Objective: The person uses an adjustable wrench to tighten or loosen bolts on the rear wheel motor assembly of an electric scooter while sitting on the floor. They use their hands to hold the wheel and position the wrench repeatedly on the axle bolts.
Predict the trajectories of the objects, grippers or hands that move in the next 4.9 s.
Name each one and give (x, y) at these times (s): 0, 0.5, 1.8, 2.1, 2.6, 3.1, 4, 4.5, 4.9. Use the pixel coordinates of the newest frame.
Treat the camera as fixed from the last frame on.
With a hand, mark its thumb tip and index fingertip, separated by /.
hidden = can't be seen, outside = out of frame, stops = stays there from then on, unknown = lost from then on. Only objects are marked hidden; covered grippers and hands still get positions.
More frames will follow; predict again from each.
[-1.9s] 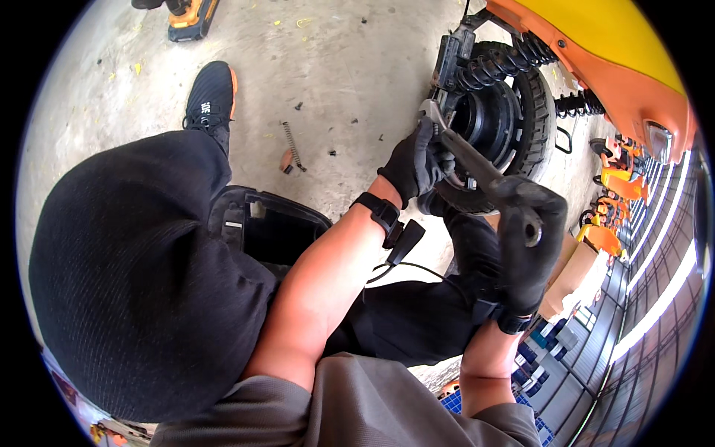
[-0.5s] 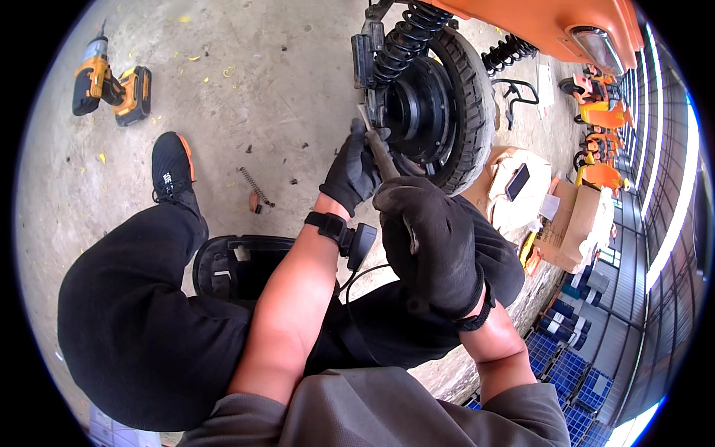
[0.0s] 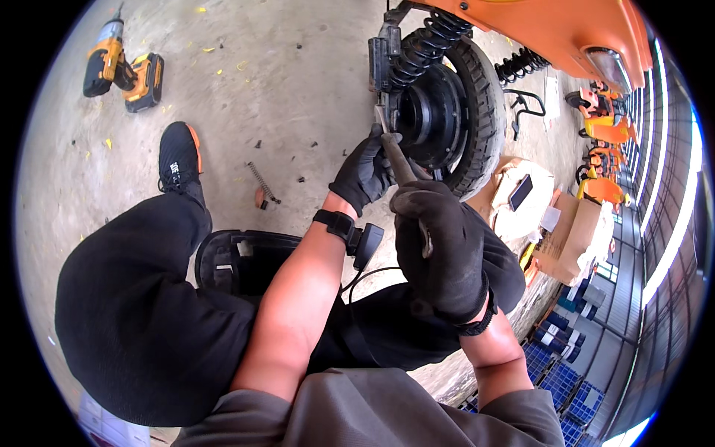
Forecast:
large adjustable wrench: (399, 162) (412, 154) (405, 136) (412, 139) (410, 153) (394, 179) (382, 181) (381, 177) (400, 189)
left hand: (377, 130)/(395, 137) (384, 127)/(402, 132) (389, 127)/(404, 142) (392, 130)/(404, 139) (390, 133)/(401, 142) (388, 140)/(400, 153) (366, 141)/(386, 146) (364, 134)/(383, 138) (399, 156)/(410, 174)
right hand: (405, 221)/(407, 202) (425, 198)/(428, 194) (416, 153)/(409, 146) (429, 163)/(425, 152) (432, 191)/(430, 184) (398, 252)/(386, 236) (379, 229)/(379, 230) (380, 226)/(375, 228) (403, 236)/(400, 236)

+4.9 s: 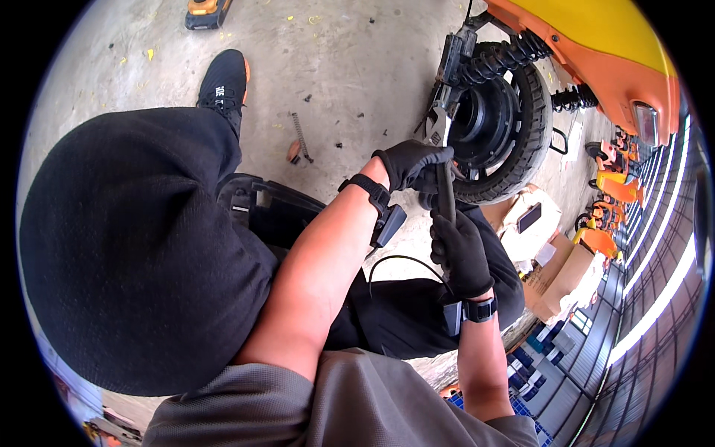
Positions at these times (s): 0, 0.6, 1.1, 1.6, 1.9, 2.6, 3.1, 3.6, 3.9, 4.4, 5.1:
large adjustable wrench: (444, 174) (464, 159) (463, 149) (465, 134) (474, 126) (472, 115) (456, 145) (416, 155) (402, 156) (410, 151) (473, 163)
left hand: (447, 143)/(453, 163) (461, 128)/(468, 148) (461, 125)/(469, 143) (459, 110)/(469, 129) (461, 104)/(474, 122) (451, 98)/(478, 114) (452, 124)/(460, 146) (426, 148)/(421, 152) (413, 154)/(405, 148) (409, 125)/(409, 135) (473, 132)/(472, 152)
right hand: (439, 217)/(434, 217) (481, 207)/(474, 181) (481, 204)/(479, 172) (487, 179)/(483, 149) (502, 164)/(493, 132) (500, 122)/(489, 102) (468, 198)/(473, 173) (392, 208)/(392, 194) (380, 209)/(376, 197) (431, 198)/(425, 179) (492, 214)/(494, 193)

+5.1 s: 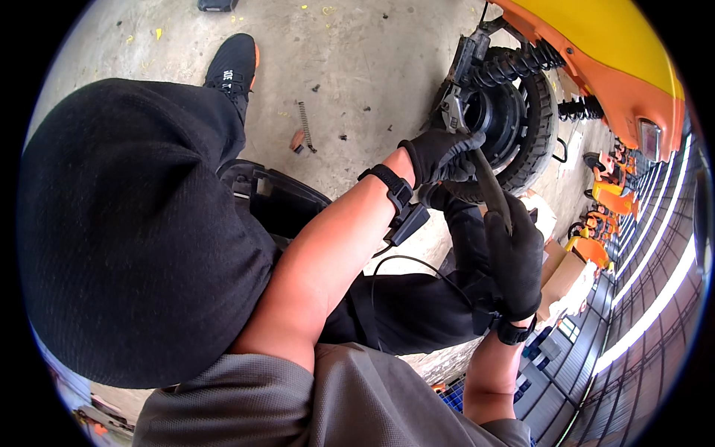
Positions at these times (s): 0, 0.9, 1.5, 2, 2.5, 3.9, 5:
large adjustable wrench: (479, 164) (459, 166) (454, 165) (418, 149) (408, 138) (444, 170) (433, 164)
left hand: (481, 135)/(478, 154) (468, 136)/(464, 158) (463, 144)/(460, 164) (426, 153)/(418, 141) (414, 140)/(407, 132) (460, 162)/(452, 172) (449, 154)/(439, 160)
right hand: (497, 215)/(500, 195) (450, 223)/(462, 201) (446, 218)/(452, 219) (386, 195)/(391, 192) (382, 175)/(395, 168) (433, 193)/(436, 200) (416, 192)/(425, 192)

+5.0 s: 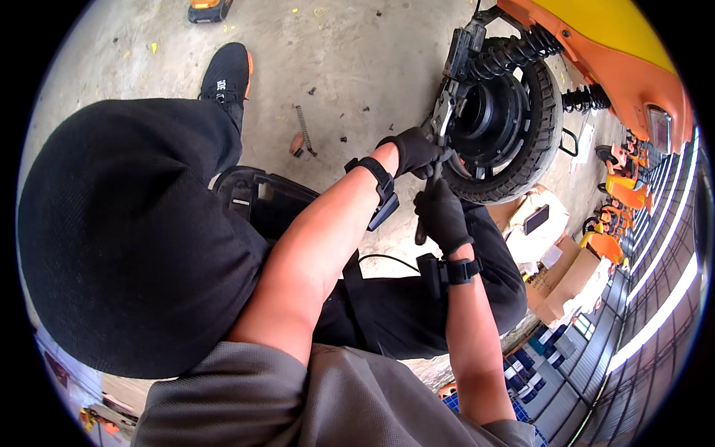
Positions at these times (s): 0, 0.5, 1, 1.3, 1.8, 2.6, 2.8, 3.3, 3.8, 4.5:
large adjustable wrench: (436, 163) (416, 142) (388, 156) (403, 154) (443, 168) (434, 162) (422, 148) (411, 143) (405, 152) (445, 167)
left hand: (451, 152)/(441, 159) (421, 140)/(412, 135) (399, 159)/(393, 153) (416, 140)/(410, 146) (457, 148)/(450, 160) (447, 143)/(438, 152) (434, 144)/(422, 143) (425, 145)/(415, 132) (419, 133)/(408, 143) (464, 146)/(451, 157)
right hand: (419, 193)/(428, 192) (388, 162)/(392, 154) (368, 189)/(372, 191) (386, 188)/(386, 198) (427, 201)/(426, 208) (415, 188)/(420, 197) (398, 192)/(403, 192) (377, 169)/(380, 161) (389, 189)/(391, 201) (430, 207)/(429, 218)

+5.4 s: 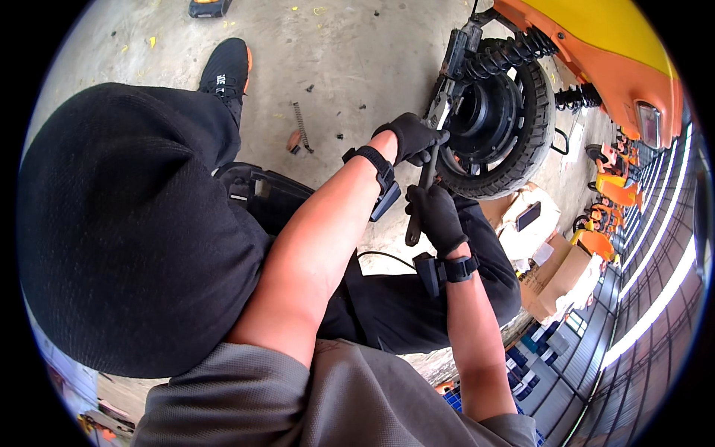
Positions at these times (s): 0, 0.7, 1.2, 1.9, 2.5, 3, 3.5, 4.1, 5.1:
large adjustable wrench: (430, 161) (414, 146) (408, 145) (429, 158) (439, 162) (423, 158) (406, 140) (401, 152) (438, 160)
left hand: (449, 137)/(436, 148) (428, 140)/(415, 139) (422, 144)/(410, 132) (446, 136)/(434, 146) (454, 139)/(443, 151) (438, 138)/(426, 141) (413, 139)/(401, 127) (417, 132)/(407, 142) (452, 136)/(444, 147)
right hand: (412, 192)/(412, 204) (393, 190)/(393, 186) (368, 176)/(370, 175) (411, 195)/(411, 202) (425, 194)/(424, 201) (404, 194)/(409, 197) (373, 164)/(371, 162) (389, 187)/(392, 199) (421, 190)/(423, 203)

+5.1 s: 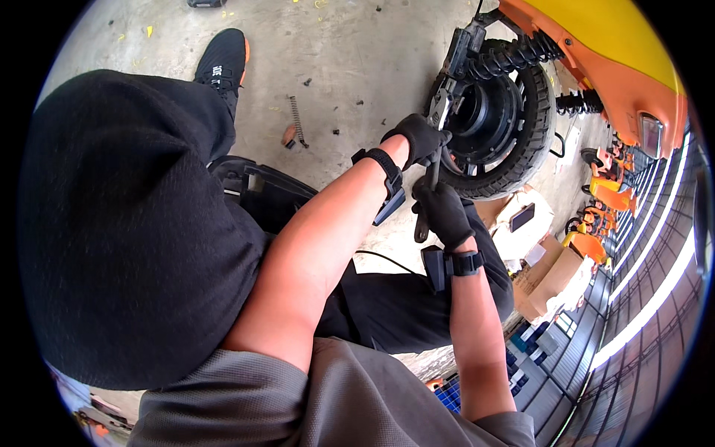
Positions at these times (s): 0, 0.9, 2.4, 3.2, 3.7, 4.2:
large adjustable wrench: (435, 158) (386, 147) (432, 159) (386, 147) (426, 156) (438, 160)
left hand: (450, 134)/(442, 145) (404, 146)/(391, 135) (446, 136)/(436, 145) (405, 143)/(392, 134) (439, 128)/(428, 138) (451, 134)/(441, 145)
right hand: (417, 187)/(418, 201) (347, 183)/(351, 178) (412, 190)/(414, 196) (353, 185)/(358, 187) (407, 191)/(408, 197) (421, 192)/(421, 203)

